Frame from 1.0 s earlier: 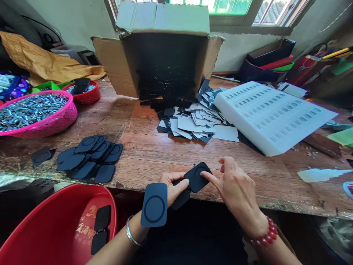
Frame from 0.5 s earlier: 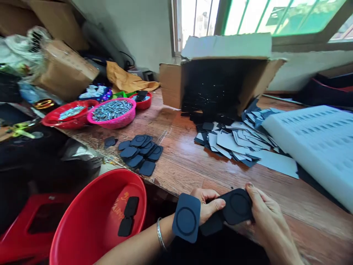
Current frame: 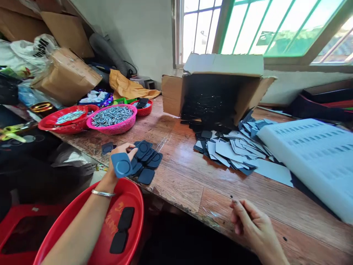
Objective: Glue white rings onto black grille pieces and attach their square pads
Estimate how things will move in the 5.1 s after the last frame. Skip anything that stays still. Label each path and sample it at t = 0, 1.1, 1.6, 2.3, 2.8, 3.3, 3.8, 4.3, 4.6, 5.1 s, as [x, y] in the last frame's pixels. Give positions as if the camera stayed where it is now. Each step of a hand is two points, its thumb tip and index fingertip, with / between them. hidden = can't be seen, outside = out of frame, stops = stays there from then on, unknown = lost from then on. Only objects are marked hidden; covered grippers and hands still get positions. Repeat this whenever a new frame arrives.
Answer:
black hinged grille piece: hidden hidden hidden hidden hidden hidden hidden [218, 157] [230, 198] [224, 198]
left hand: [137, 149]/[136, 148] [213, 139]/[211, 139] unknown
right hand: [233, 200]/[230, 211] [264, 218]/[257, 215] [264, 219]/[258, 217] [236, 157]/[232, 157] [217, 134]/[220, 132] [220, 174]/[205, 171] [195, 135]/[200, 134] [223, 157]/[219, 157] [236, 199]/[236, 189] [216, 191]/[216, 172]

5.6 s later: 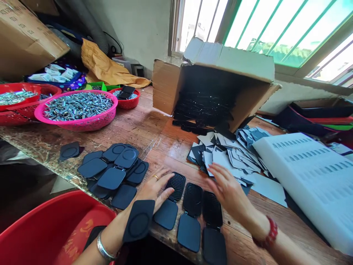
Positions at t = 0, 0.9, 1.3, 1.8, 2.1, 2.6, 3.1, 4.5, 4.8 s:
black hinged grille piece: hidden [226, 172] [238, 238] stops
black hinged grille piece: hidden hidden hidden hidden hidden hidden [278, 243] [293, 245] [279, 263]
right hand: [206, 179]/[203, 168] [239, 160]/[231, 157] [240, 207]/[232, 200] [221, 174]/[215, 170] [200, 128]/[200, 127] [203, 128]/[201, 128] [298, 261]/[275, 236] [293, 255]/[284, 233] [284, 245]/[278, 222]

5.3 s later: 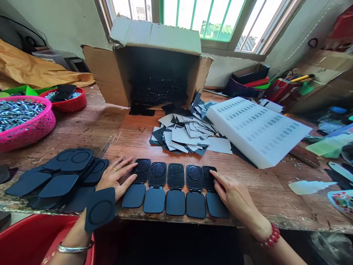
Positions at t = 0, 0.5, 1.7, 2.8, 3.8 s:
black hinged grille piece: hidden hidden hidden [240, 192] [231, 193]
left hand: [135, 175]/[136, 164] [135, 175]/[137, 165] [135, 175]/[138, 166] [137, 171]/[137, 159] [216, 198]/[214, 181]
right hand: [217, 181]/[210, 172] [214, 175]/[210, 168] [156, 119]/[156, 115] [232, 177]/[230, 173] [229, 198]/[223, 176]

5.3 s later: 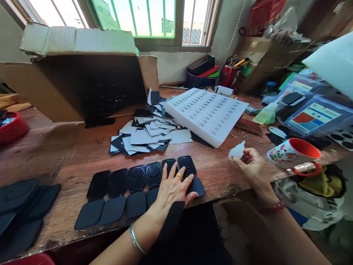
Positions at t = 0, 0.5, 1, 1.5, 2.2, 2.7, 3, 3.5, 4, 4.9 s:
small white glue bottle: [237, 152] [203, 151] [194, 147] [194, 146] [196, 147] [197, 154] [187, 154] [190, 146] [190, 151] [177, 156]
left hand: [197, 194]/[193, 175] [198, 194]/[193, 176] [198, 194]/[193, 175] [198, 194]/[193, 175] [199, 195]/[193, 176] [199, 194]/[193, 176] [198, 193]/[193, 176] [198, 193]/[193, 176] [179, 193]/[174, 177] [180, 197]/[174, 180]
right hand: [230, 154]/[237, 153] [206, 148]/[206, 150] [194, 142]/[197, 146] [191, 143]/[195, 147] [194, 145]/[197, 148] [193, 154]/[196, 156] [184, 153]/[187, 156] [188, 144]/[191, 147] [190, 144]/[193, 148] [175, 154]/[180, 157]

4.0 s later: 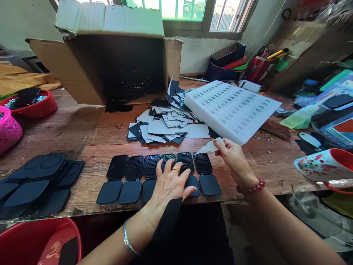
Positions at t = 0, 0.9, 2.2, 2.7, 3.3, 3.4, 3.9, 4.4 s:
small white glue bottle: [211, 146] [199, 150] [186, 144] [179, 144] [166, 149] [167, 146] [185, 145] [164, 144]
left hand: [193, 187]/[190, 171] [194, 191]/[189, 174] [176, 194]/[173, 174] [175, 192]/[173, 174] [176, 193]/[173, 175] [176, 193]/[173, 174] [173, 192]/[169, 172] [158, 193]/[156, 175]
right hand: [213, 140]/[213, 145] [195, 148]/[200, 152] [181, 139]/[187, 146] [175, 142]/[182, 147] [163, 148]/[168, 152] [163, 145]/[169, 148] [182, 138]/[190, 146] [159, 140]/[166, 145]

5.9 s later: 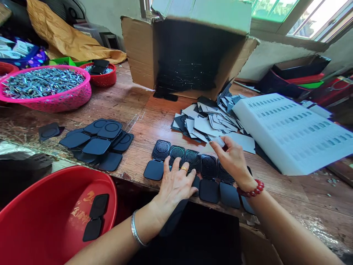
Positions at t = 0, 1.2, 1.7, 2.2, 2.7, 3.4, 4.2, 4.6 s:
small white glue bottle: [216, 144] [194, 141] [180, 140] [196, 138] [182, 135] [175, 137] [171, 130] [193, 135]
left hand: [197, 189]/[195, 171] [182, 181]/[178, 166] [182, 182]/[179, 166] [183, 182]/[179, 167] [160, 171]/[160, 161] [163, 173]/[161, 161] [164, 173]/[161, 161] [161, 172]/[160, 161]
right hand: [211, 141]/[217, 148] [190, 139]/[196, 144] [175, 140]/[180, 144] [191, 135]/[196, 141] [181, 129]/[184, 135] [171, 136]/[177, 141] [168, 130]/[173, 133] [192, 129]/[197, 130]

